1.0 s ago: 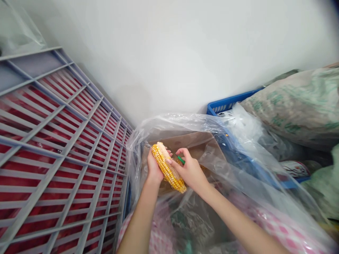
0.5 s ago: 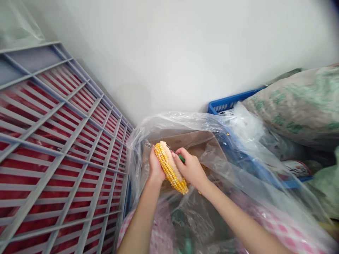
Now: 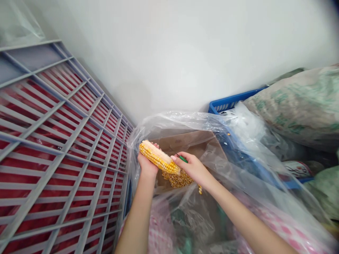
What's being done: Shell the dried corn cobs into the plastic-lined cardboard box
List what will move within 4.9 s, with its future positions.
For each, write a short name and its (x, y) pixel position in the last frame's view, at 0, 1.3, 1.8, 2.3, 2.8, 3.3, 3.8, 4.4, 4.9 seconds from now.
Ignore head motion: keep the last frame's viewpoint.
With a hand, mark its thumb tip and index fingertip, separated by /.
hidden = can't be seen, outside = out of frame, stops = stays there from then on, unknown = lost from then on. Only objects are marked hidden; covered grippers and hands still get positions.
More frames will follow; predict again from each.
green-handled screwdriver: (182, 158) (185, 164) (180, 163) (182, 163) (180, 163) (180, 163) (182, 162) (175, 161) (180, 165)
right hand: (172, 157)/(173, 163) (176, 164)/(179, 171) (172, 163)/(169, 165) (172, 165)/(172, 167) (172, 167)/(170, 166) (172, 167)/(172, 167) (171, 167)/(172, 167) (171, 164)/(172, 167) (171, 170)/(177, 172)

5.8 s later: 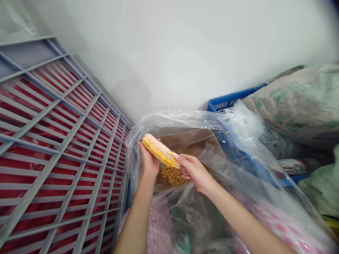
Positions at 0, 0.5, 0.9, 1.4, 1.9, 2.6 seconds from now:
dried corn cob: (160, 151) (169, 149) (190, 165) (187, 164) (187, 171) (196, 161)
green-handled screwdriver: hidden hidden (201, 144) (183, 139) (188, 137) (212, 139)
left hand: (140, 142)/(153, 138) (170, 145)/(176, 145) (186, 151)/(196, 156) (180, 150)/(190, 149) (173, 147)/(191, 153) (193, 168)/(199, 160)
right hand: (174, 156)/(180, 165) (195, 141)/(193, 150) (200, 133)/(195, 141) (185, 145)/(179, 150) (191, 143)/(185, 151) (216, 129)/(210, 139)

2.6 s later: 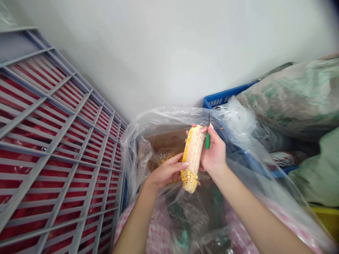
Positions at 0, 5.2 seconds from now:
dried corn cob: (192, 158) (187, 152)
green-handled screwdriver: (208, 135) (196, 129)
left hand: (189, 164)/(195, 157) (183, 152)/(185, 158)
right hand: (211, 125)/(206, 135) (202, 127)/(190, 136)

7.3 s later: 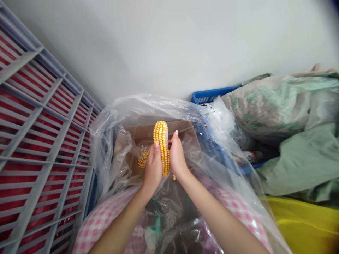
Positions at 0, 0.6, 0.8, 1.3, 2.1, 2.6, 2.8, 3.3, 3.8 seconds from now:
dried corn cob: (162, 147) (158, 149) (153, 147) (150, 145) (153, 147) (153, 148) (159, 152) (157, 151) (162, 152)
green-handled screwdriver: (179, 133) (169, 132) (166, 136) (160, 144) (164, 140) (169, 136) (170, 136) (171, 135) hidden
left hand: (158, 143)/(165, 142) (150, 142)/(161, 139) (145, 139)/(158, 138) (143, 145)/(155, 143) (147, 144)/(157, 141) (146, 143)/(157, 139) (151, 145)/(162, 141) (149, 143)/(161, 140) (152, 147)/(163, 143)

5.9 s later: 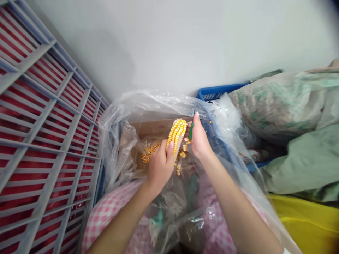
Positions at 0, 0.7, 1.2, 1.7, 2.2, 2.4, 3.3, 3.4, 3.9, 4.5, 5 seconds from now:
dried corn cob: (176, 140) (178, 144) (183, 144) (176, 146) (157, 138) (157, 135) (157, 139) (158, 138) (160, 134) (161, 139) (165, 135)
green-handled screwdriver: hidden hidden hidden (196, 129) (175, 130) (169, 132) (182, 122) (180, 122) (169, 128) (171, 130) (172, 132)
left hand: (172, 145)/(174, 149) (172, 146)/(174, 153) (180, 150)/(180, 152) (169, 138)/(176, 147) (152, 134)/(158, 133) (152, 135)/(159, 136) (151, 133)/(158, 134) (152, 133)/(158, 135) (156, 137)/(163, 138) (153, 137)/(164, 140) (161, 139)/(168, 140)

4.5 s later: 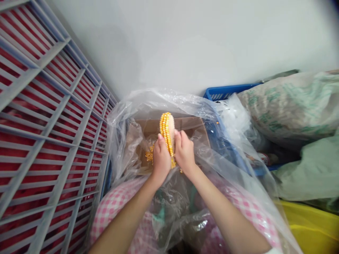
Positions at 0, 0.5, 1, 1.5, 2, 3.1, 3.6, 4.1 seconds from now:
dried corn cob: (168, 138) (173, 133) (173, 140) (174, 132) (174, 137) (182, 137) (182, 139) (187, 141)
green-handled screwdriver: (178, 129) (179, 131) (182, 127) (184, 129) (182, 127) (201, 118) (199, 119) hidden
left hand: (161, 135)/(170, 139) (168, 138)/(175, 139) (166, 139)/(174, 140) (172, 138)/(177, 141) (168, 138)/(174, 144) (178, 145)/(177, 150) (179, 147)/(179, 152) (182, 148)/(179, 153)
right hand: (175, 133)/(176, 143) (175, 132)/(177, 140) (179, 131)/(179, 140) (177, 132)/(178, 139) (179, 133)/(179, 140) (193, 121)/(187, 131) (194, 123)/(190, 134) unknown

